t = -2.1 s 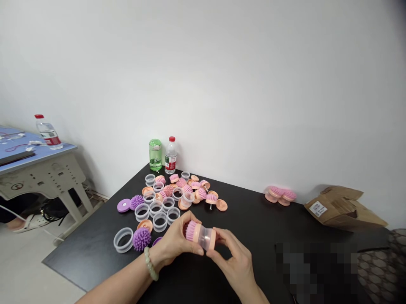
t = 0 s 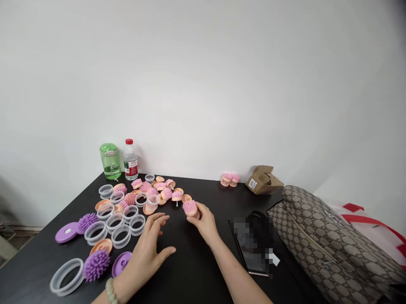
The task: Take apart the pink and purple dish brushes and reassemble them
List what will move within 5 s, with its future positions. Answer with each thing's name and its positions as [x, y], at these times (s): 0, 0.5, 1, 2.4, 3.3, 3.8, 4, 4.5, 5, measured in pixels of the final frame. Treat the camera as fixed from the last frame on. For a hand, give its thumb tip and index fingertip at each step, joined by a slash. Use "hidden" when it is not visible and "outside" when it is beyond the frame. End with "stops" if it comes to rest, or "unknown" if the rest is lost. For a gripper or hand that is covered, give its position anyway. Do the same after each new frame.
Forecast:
pink dish brush with clear body and peach lid: [191, 209] [210, 187] [217, 178] stops
pink bristle brush head: [177, 196] [177, 196] [177, 196] [181, 223] [181, 232] [174, 237] [174, 236] [176, 235] [176, 239]
clear plastic brush body: [137, 225] [137, 225] [137, 225] [146, 226] [169, 241] [161, 239] [162, 240] [163, 237] [162, 241]
left hand: [172, 241]/[172, 218] [168, 246]/[173, 222] [171, 253]/[175, 228] [142, 230]/[145, 215] [175, 251]/[173, 227] [176, 248]/[171, 229] [177, 249]/[172, 228] [172, 246]/[169, 228] [169, 235]/[172, 232]
right hand: [190, 218]/[190, 204] [209, 186]/[212, 184] [214, 178]/[218, 176] [182, 228]/[180, 212] [178, 238]/[183, 217] [172, 243]/[176, 223] [173, 242]/[175, 223] [176, 241]/[176, 223] [173, 248]/[170, 231]

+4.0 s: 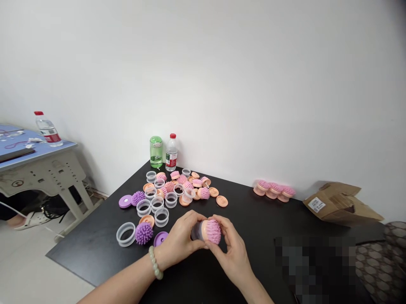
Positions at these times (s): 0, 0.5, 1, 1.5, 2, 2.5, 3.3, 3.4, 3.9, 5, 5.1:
pink bristle brush head: [212, 231] [215, 231] [216, 235] [215, 241] [217, 242] [217, 233] [216, 236] [215, 237] [217, 232] stops
left hand: [213, 245]/[209, 223] [211, 240]/[206, 222] [208, 229]/[209, 226] [207, 228]/[208, 234] [210, 232]/[210, 234] [212, 248]/[209, 221] [212, 236]/[210, 226] [209, 229]/[209, 228] [213, 251]/[206, 215] [208, 225]/[206, 222] [210, 234]/[206, 223]
right hand: [209, 237]/[212, 219] [213, 237]/[214, 219] [210, 242]/[209, 225] [216, 245]/[208, 240] [213, 250]/[211, 234] [211, 237]/[213, 226] [208, 240]/[211, 228] [208, 242]/[209, 228] [213, 234]/[212, 227] [212, 235]/[218, 218] [211, 235]/[218, 218]

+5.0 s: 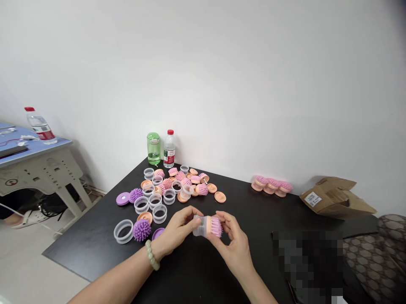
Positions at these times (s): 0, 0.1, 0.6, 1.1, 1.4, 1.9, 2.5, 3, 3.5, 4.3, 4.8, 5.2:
pink bristle brush head: [214, 226] [214, 227] [214, 226] [210, 230] [209, 229] [184, 204] [185, 211] [190, 217] [192, 218] [193, 224] [195, 219] [193, 217]
clear plastic brush body: [200, 225] [200, 226] [200, 225] [200, 233] [197, 233] [194, 211] [198, 213] [204, 220] [204, 223] [203, 224] [206, 224] [204, 221]
round peach brush lid: [220, 197] [220, 197] [220, 197] [220, 197] [220, 197] [220, 197] [218, 209] [211, 221] [211, 225] [211, 226] [214, 226] [212, 223]
left hand: [205, 222]/[204, 218] [208, 230]/[203, 219] [206, 234]/[203, 219] [203, 233]/[208, 226] [205, 235]/[208, 220] [195, 212]/[187, 198] [200, 222]/[191, 206] [205, 230]/[197, 211] [206, 230]/[198, 215] [201, 214]/[199, 225] [206, 227]/[201, 219] [204, 225]/[200, 215]
right hand: [209, 231]/[216, 214] [209, 231]/[216, 214] [210, 231]/[216, 213] [206, 233]/[211, 217] [211, 225]/[213, 214] [218, 204]/[224, 197] [219, 215]/[218, 202] [210, 230]/[207, 210] [207, 230]/[207, 211] [210, 234]/[207, 211] [208, 235]/[208, 212] [205, 234]/[209, 208]

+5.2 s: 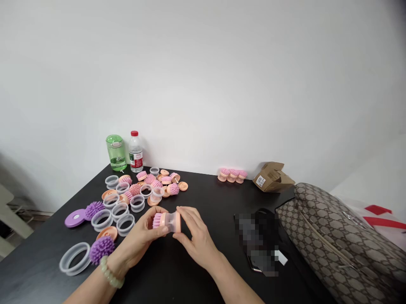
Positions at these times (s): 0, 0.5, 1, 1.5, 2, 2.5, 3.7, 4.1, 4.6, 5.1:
pink bristle brush head: [159, 221] [159, 223] [164, 228] [196, 190] [210, 173] [212, 171] [208, 175] stops
clear plastic brush body: [171, 222] [171, 223] [174, 227] [198, 196] [208, 178] [211, 175] [207, 179] stops
round peach brush lid: [178, 222] [178, 223] [178, 226] [199, 200] [207, 180] [210, 177] [206, 181] stops
clear plastic brush body: [156, 193] [156, 193] [156, 193] [156, 193] [156, 193] [156, 193] [158, 212] [155, 210] [162, 216] [167, 226]
pink bristle brush head: [173, 189] [173, 189] [173, 189] [173, 189] [173, 189] [173, 189] [173, 189] [172, 191] [183, 206] [180, 223]
left hand: [171, 226]/[168, 217] [172, 233]/[167, 215] [174, 239]/[170, 219] [171, 235]/[172, 212] [177, 242]/[177, 218] [173, 243]/[178, 219] [156, 222]/[155, 204] [149, 220]/[154, 204] [159, 227]/[162, 210] [169, 238]/[170, 218]
right hand: [173, 235]/[175, 208] [174, 233]/[174, 213] [177, 235]/[170, 218] [198, 199]/[199, 195] [208, 178]/[212, 177] [208, 180]/[212, 178] [169, 205]/[167, 206] [169, 192]/[172, 187] [181, 207]/[180, 201] [177, 228]/[177, 213]

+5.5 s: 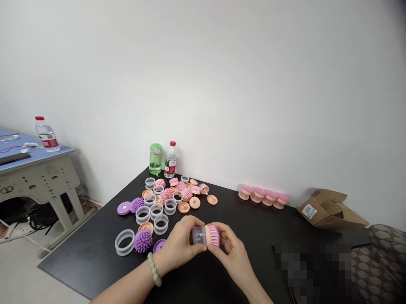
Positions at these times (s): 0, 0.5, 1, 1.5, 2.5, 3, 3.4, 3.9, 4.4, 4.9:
clear plastic brush body: [199, 236] [200, 246] [203, 235] [204, 235] [207, 241] [194, 227] [186, 213] [189, 217] [199, 222] [199, 224]
pink bristle brush head: [213, 236] [215, 246] [218, 237] [218, 238] [215, 240] [204, 223] [180, 201] [182, 207] [188, 218] [189, 220]
round peach brush lid: [195, 203] [195, 203] [195, 203] [195, 203] [195, 203] [195, 203] [195, 201] [204, 205] [207, 225] [207, 228]
left hand: [203, 247]/[205, 229] [211, 241]/[206, 241] [214, 246]/[207, 229] [209, 238]/[206, 226] [200, 236]/[213, 236] [199, 234]/[199, 213] [189, 208]/[184, 200] [195, 215]/[186, 203] [202, 230]/[195, 214] [205, 232]/[196, 217]
right hand: [208, 243]/[210, 227] [211, 255]/[209, 236] [213, 241]/[213, 229] [213, 239]/[214, 229] [211, 230]/[211, 240] [214, 221]/[209, 228] [193, 208]/[196, 196] [203, 206]/[205, 198] [207, 232]/[208, 216] [205, 234]/[206, 217]

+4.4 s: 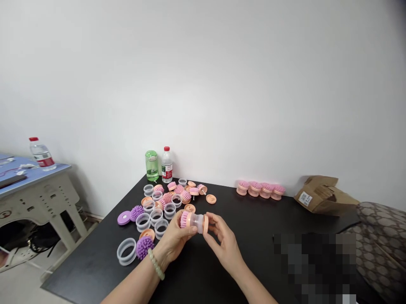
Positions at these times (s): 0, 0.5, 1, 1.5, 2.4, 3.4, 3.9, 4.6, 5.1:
clear plastic brush body: [197, 223] [198, 224] [200, 227] [198, 225] [199, 225] [200, 234] [229, 196] [230, 186] [230, 186]
pink bristle brush head: [186, 220] [187, 221] [189, 224] [188, 222] [189, 221] [206, 231] [231, 191] [231, 182] [231, 182]
round peach brush lid: [206, 225] [205, 227] [206, 229] [205, 227] [206, 228] [223, 206] [228, 199] [229, 189] [229, 189]
left hand: [199, 229]/[193, 215] [202, 231]/[194, 217] [206, 234]/[194, 224] [204, 231]/[193, 219] [204, 231]/[195, 218] [199, 245]/[202, 222] [196, 248]/[203, 218] [201, 263]/[211, 237] [196, 250]/[200, 229]
right hand: [205, 231]/[205, 215] [204, 233]/[203, 216] [205, 234]/[204, 223] [200, 235]/[203, 213] [200, 238]/[203, 219] [203, 240]/[200, 217] [228, 189]/[232, 185] [214, 193]/[213, 188] [204, 196]/[199, 190]

